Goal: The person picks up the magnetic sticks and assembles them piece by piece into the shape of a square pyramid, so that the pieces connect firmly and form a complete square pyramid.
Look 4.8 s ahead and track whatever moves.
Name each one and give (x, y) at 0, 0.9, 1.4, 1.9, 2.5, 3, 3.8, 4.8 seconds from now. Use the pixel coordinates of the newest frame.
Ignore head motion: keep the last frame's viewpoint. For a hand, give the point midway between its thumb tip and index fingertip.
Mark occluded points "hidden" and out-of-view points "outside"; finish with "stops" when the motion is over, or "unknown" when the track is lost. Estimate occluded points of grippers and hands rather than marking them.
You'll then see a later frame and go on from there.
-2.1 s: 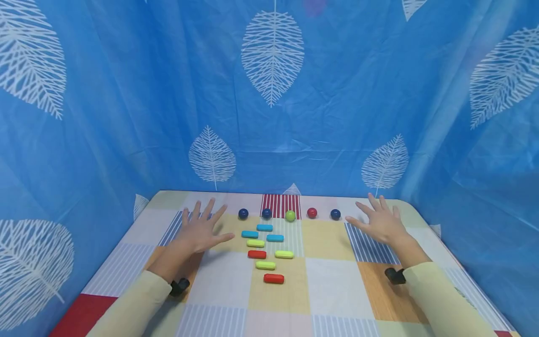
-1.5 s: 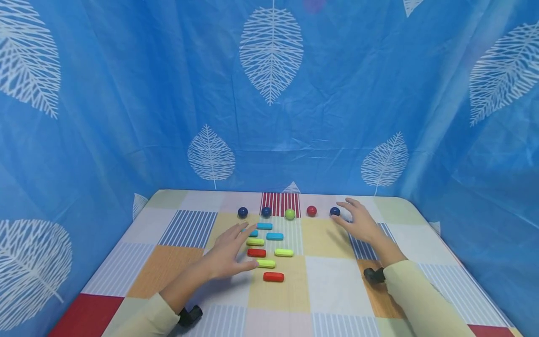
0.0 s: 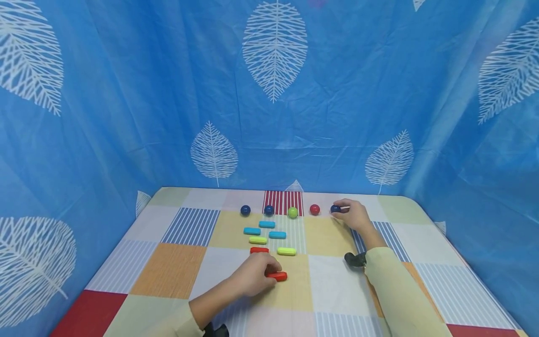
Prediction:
dark blue magnetic ball: (335, 211) (337, 215) (335, 221) (329, 239) (333, 258) (332, 261) (337, 260) (342, 252)
red magnetic stick: (277, 276) (280, 278) (288, 263) (298, 252) (311, 257) (318, 261) (322, 260) (327, 252)
left hand: (281, 281) (282, 283) (292, 269) (302, 257) (316, 261) (320, 265) (305, 227) (298, 211)
right hand: (336, 210) (338, 212) (336, 222) (329, 239) (334, 260) (333, 264) (338, 263) (343, 254)

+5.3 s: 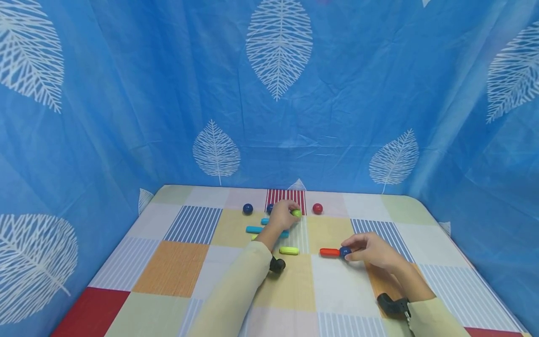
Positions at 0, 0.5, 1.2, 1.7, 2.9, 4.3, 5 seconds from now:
dark blue magnetic ball: (345, 253) (345, 253) (348, 254) (348, 256) hidden (348, 266) (344, 267)
green magnetic ball: (296, 213) (299, 215) (309, 233) (312, 248) (314, 254) (333, 238) (335, 239)
left hand: (302, 215) (303, 215) (314, 234) (317, 252) (299, 249) (275, 266) (277, 272)
right hand: (346, 255) (346, 255) (349, 257) (350, 258) (330, 257) (338, 250) (339, 252)

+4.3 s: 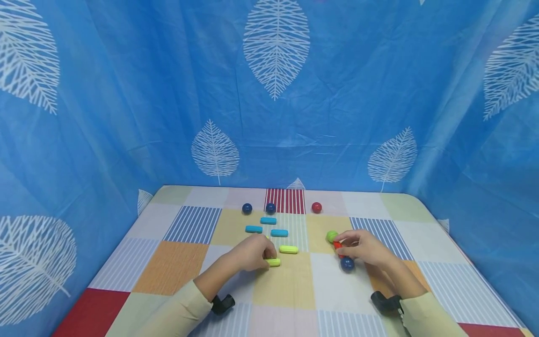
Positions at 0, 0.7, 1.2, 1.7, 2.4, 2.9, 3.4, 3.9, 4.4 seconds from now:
yellow magnetic stick: (272, 262) (274, 265) (278, 261) (287, 250) (303, 239) (314, 235) (321, 236) stops
left hand: (274, 266) (276, 271) (282, 266) (293, 256) (309, 243) (320, 238) (326, 239) (328, 238) (326, 227)

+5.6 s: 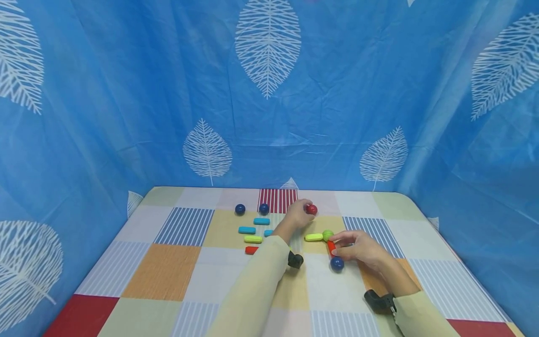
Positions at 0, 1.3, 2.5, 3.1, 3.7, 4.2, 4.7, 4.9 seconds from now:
dark blue magnetic ball: (337, 264) (338, 264) (337, 263) (335, 267) (305, 268) (295, 271) stops
red magnetic stick: (332, 248) (332, 248) (332, 247) (332, 251) (320, 264) (312, 273) stops
green magnetic ball: (328, 236) (328, 236) (328, 236) (330, 238) (333, 260) (329, 274) stops
yellow magnetic stick: (314, 237) (314, 237) (315, 235) (315, 237) (324, 246) (325, 257) stops
red magnetic ball: (312, 210) (304, 223) (300, 236) (300, 236) (317, 234) (323, 244) stops
left hand: (315, 211) (310, 224) (305, 237) (301, 238) (310, 271) (302, 276) (301, 279) (296, 272)
right hand: (332, 248) (332, 244) (333, 243) (330, 238) (332, 259) (329, 274) (329, 278) (329, 273)

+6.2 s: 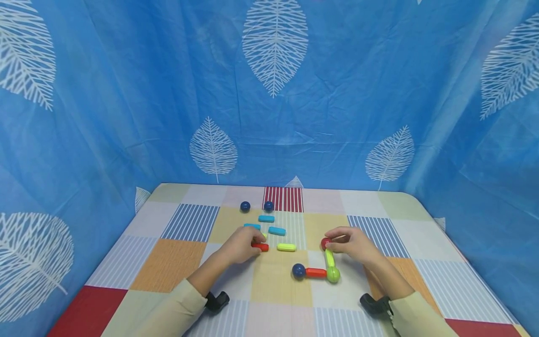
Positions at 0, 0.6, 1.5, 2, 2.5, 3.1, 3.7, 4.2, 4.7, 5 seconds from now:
dark blue magnetic ball: (298, 271) (298, 271) (298, 271) (298, 271) (298, 271) (301, 269) (308, 267) stops
red magnetic stick: (316, 272) (316, 272) (316, 272) (316, 272) (316, 272) (318, 271) (325, 269) stops
red magnetic stick: (261, 247) (261, 248) (293, 240) (308, 238) (311, 240) (316, 241) (320, 239) stops
left hand: (265, 249) (266, 252) (298, 245) (312, 243) (315, 244) (318, 244) (317, 236) (281, 203) (275, 205) (274, 207)

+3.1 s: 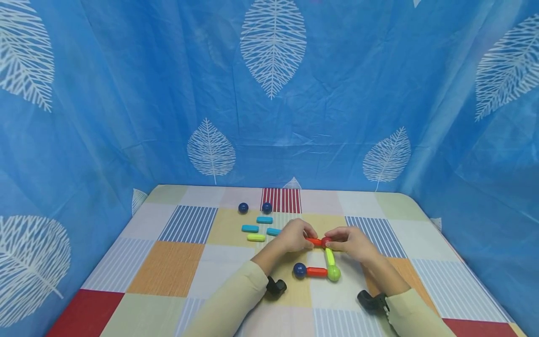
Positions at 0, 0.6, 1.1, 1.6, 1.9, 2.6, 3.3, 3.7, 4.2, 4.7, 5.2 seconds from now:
dark blue magnetic ball: (266, 208) (266, 208) (267, 208) (269, 209) (269, 210) (277, 210) (290, 224) (298, 233) (301, 240) stops
left hand: (317, 245) (315, 237) (280, 205) (273, 206) (272, 208) (281, 210) (294, 224) (303, 234) (306, 241) stops

